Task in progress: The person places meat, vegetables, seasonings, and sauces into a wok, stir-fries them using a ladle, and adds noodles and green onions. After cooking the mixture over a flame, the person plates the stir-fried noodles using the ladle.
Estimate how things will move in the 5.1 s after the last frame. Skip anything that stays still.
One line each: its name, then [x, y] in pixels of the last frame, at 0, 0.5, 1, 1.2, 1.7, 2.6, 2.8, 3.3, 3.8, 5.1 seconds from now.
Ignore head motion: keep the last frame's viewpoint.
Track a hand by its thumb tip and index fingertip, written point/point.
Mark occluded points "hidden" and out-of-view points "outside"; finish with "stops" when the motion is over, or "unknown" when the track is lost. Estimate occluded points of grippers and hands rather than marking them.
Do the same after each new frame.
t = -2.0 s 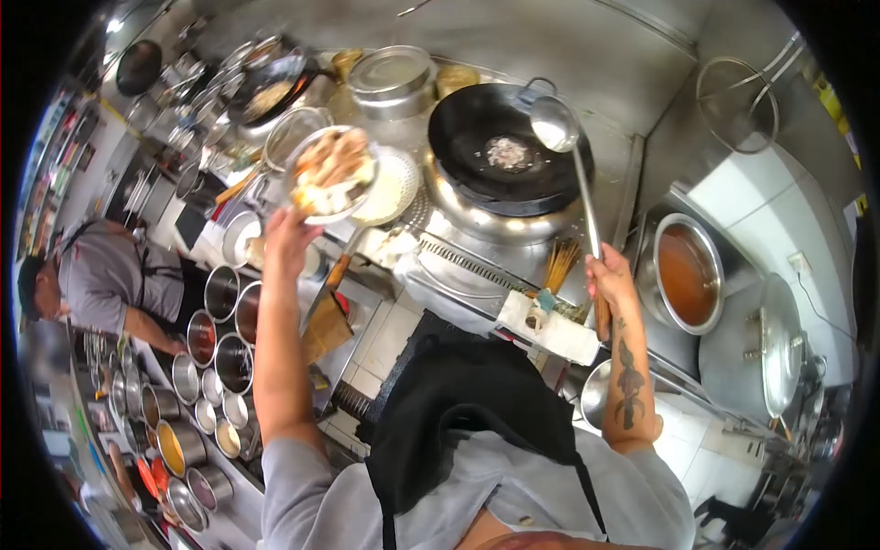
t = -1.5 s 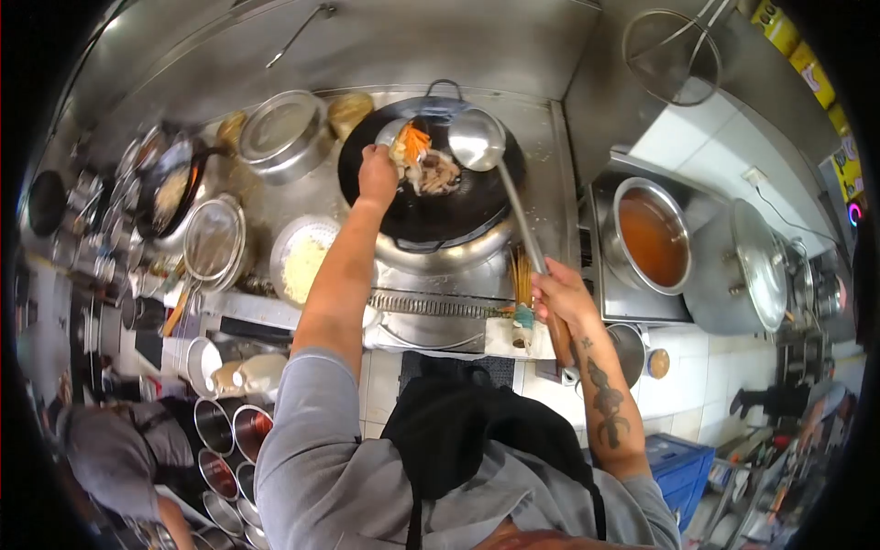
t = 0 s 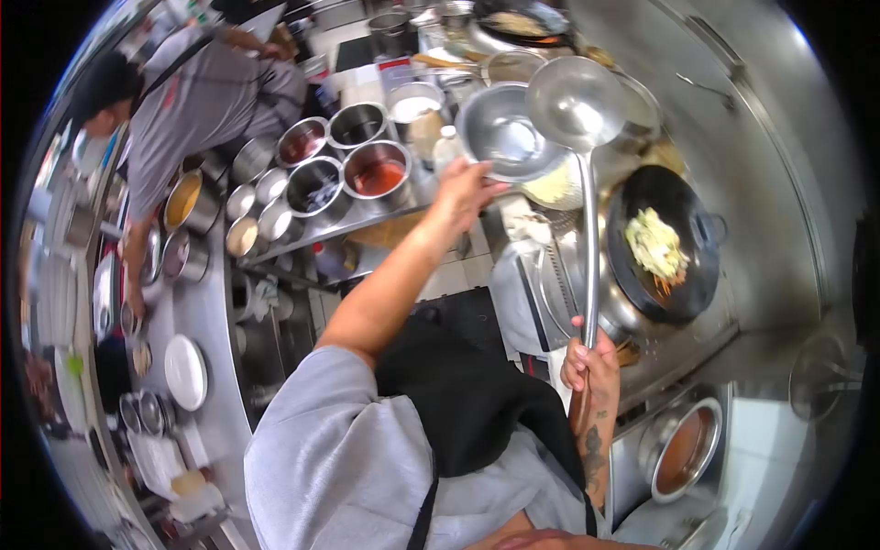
long steel ladle with wooden handle: [591, 234] [416, 198] [388, 198] [390, 192] [497, 167] [692, 328] [678, 336] [534, 531] [527, 496] [526, 526]
small steel ingredient bowl: [512, 132] [192, 309] [176, 309] stops
left hand: [488, 162]/[486, 160] [201, 331]/[204, 326] [186, 324]/[196, 321] [221, 305]/[228, 304] [362, 314]/[363, 320] [498, 264]/[493, 255] [500, 275]/[496, 277] [476, 289]/[484, 279] [470, 327]/[487, 310] [460, 310]/[475, 289]
right hand: [580, 346]/[575, 321] [441, 259]/[439, 241] [412, 245]/[411, 235] [408, 237]/[407, 228] [544, 234]/[511, 214] [652, 360]/[672, 358] [637, 370]/[655, 374] [470, 513]/[482, 523] [504, 488]/[500, 489] [495, 527]/[498, 522]

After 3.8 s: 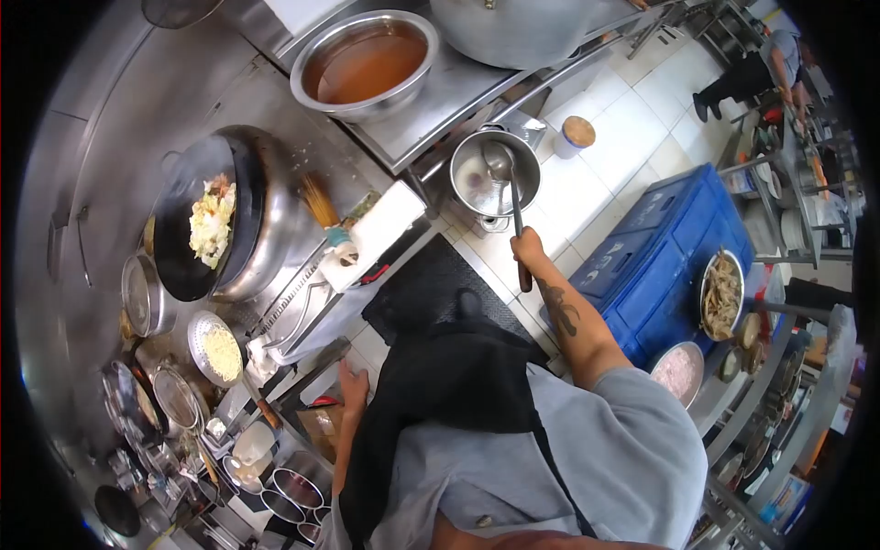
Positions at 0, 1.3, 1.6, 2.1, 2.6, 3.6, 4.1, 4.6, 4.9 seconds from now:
long steel ladle with wooden handle: [516, 203] [536, 218] [540, 221] [486, 242] [216, 242] [246, 217] [203, 282] [197, 366] [200, 404]
left hand: [362, 369]/[343, 358] [361, 372]/[341, 364] [371, 348]/[351, 335] [395, 274]/[391, 262] [392, 272]/[380, 255] [406, 458]/[406, 465] [371, 547]/outside outside outside
right hand: [516, 237]/[519, 239] [549, 262]/[543, 257] [560, 270]/[551, 264] [556, 322]/[529, 308] [243, 260]/[241, 266] [296, 238]/[292, 225] [246, 294]/[244, 287] [250, 375]/[246, 366] [245, 406]/[245, 406]

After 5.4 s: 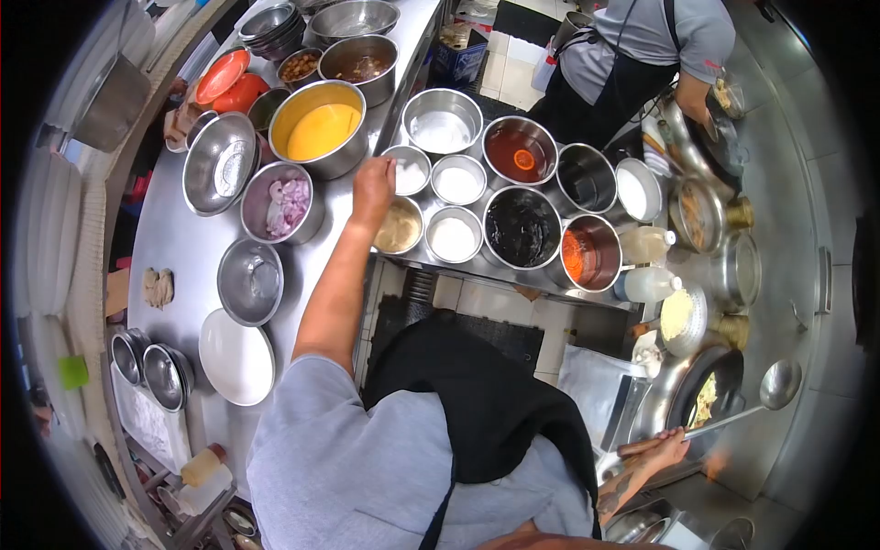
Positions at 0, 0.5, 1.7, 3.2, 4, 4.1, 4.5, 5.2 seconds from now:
long steel ladle with wooden handle: [722, 422] [721, 414] [518, 254] [555, 241] [552, 241] [551, 241] [543, 246] [531, 266]
small metal seasoning spoon: [399, 166] [404, 168] [362, 149] [381, 228] [389, 232] [389, 232] [381, 237] [372, 223]
left hand: [392, 161]/[391, 161] [392, 162]/[390, 164] [360, 149]/[358, 152] [368, 230]/[368, 229] [379, 232]/[378, 234] [376, 231]/[375, 232] [358, 237]/[359, 237] [337, 226]/[344, 229]
right hand: [682, 428]/[685, 425] [675, 424]/[680, 421] [540, 322]/[528, 305] [575, 335]/[563, 312] [573, 340]/[563, 317] [571, 339]/[561, 316] [570, 345]/[558, 323] [559, 356]/[549, 337]

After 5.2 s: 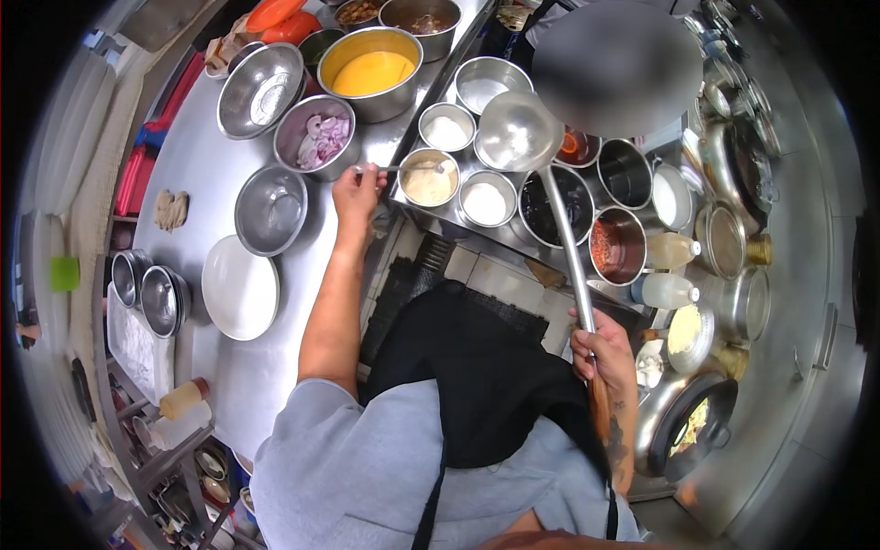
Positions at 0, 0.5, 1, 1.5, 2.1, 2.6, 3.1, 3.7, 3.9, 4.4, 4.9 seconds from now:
long steel ladle with wooden handle: [567, 236] [576, 251] [591, 262] [595, 268] [607, 286] [587, 296] [586, 298] [583, 291] [585, 290] [591, 301] [597, 316]
small metal seasoning spoon: [410, 168] [463, 183] [488, 200] [467, 196] [461, 172] [460, 186] [460, 200] stops
left hand: [373, 164]/[379, 169] [450, 182]/[449, 182] [484, 194]/[481, 193] [441, 182]/[440, 186] [443, 163]/[441, 162] [462, 170]/[459, 167] [439, 191]/[436, 191] [429, 159]/[429, 155] [422, 156]/[422, 152] [432, 167]/[432, 161] [432, 198]/[432, 186]
right hand: [579, 333]/[571, 313] [586, 335]/[575, 315] [595, 346]/[586, 326] [599, 354]/[590, 333] [603, 371]/[596, 352] [588, 375]/[581, 356] [576, 356]/[575, 346] [575, 357]/[573, 345] [575, 359]/[574, 343] [588, 366]/[581, 351] [598, 364]/[588, 354]

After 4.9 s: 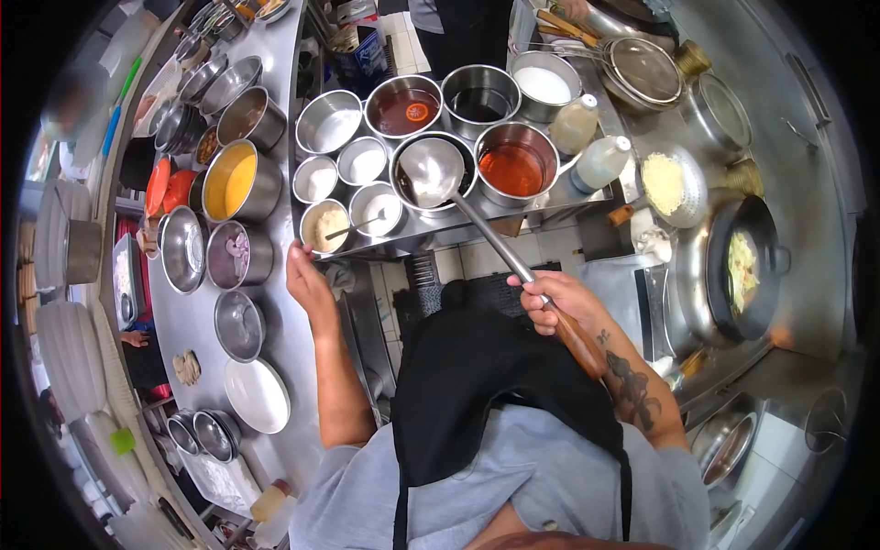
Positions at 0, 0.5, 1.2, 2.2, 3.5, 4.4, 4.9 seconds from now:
long steel ladle with wooden handle: [495, 242] [486, 239] [508, 244] [760, 337] [754, 336] [758, 339] [756, 326]
right hand: [530, 285]/[516, 282] [509, 284]/[504, 281] [554, 282]/[527, 283] [739, 357]/[740, 350] [735, 358]/[734, 353] [745, 357]/[743, 355] [747, 346]/[741, 341]

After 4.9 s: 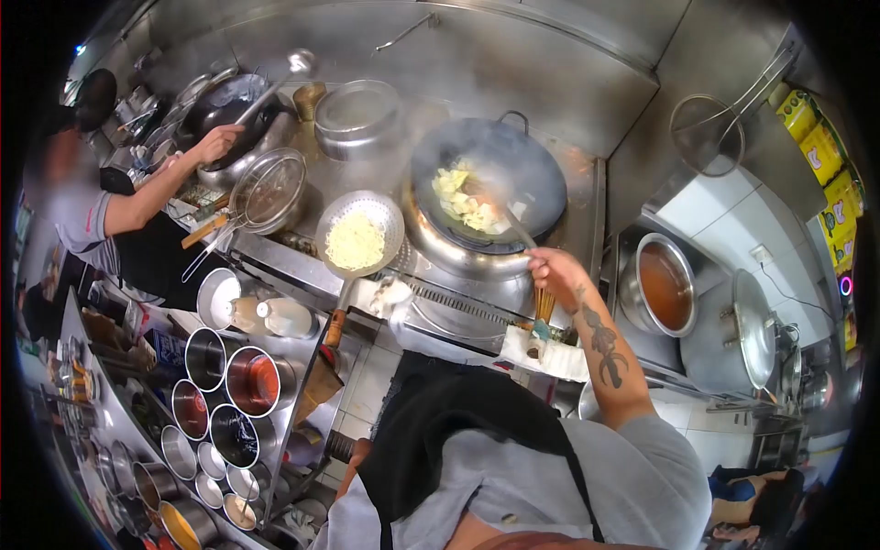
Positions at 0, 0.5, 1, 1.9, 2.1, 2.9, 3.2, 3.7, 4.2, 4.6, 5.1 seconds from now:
long steel ladle with wooden handle: [520, 230] [543, 225] [553, 221] [551, 252] [550, 261] [570, 228] [564, 241] [563, 229] [307, 301] [235, 371] [227, 372]
left hand: [376, 446]/[371, 448] [374, 435]/[370, 436] [378, 407]/[372, 409] [438, 356]/[434, 358] [469, 344]/[465, 344] [500, 247]/[496, 246] [499, 249]/[494, 247] [494, 253]/[494, 247] [360, 402]/[360, 404] [351, 488]/[351, 490] [333, 473]/[337, 477]
right hand: [532, 253]/[523, 258] [548, 253]/[545, 250] [556, 252]/[556, 250] [593, 314]/[591, 284] [586, 314]/[582, 290] [571, 280]/[582, 261] [564, 294]/[574, 277] [567, 298]/[565, 279] [380, 354]/[359, 335] [268, 388]/[259, 373] [258, 386]/[253, 381]

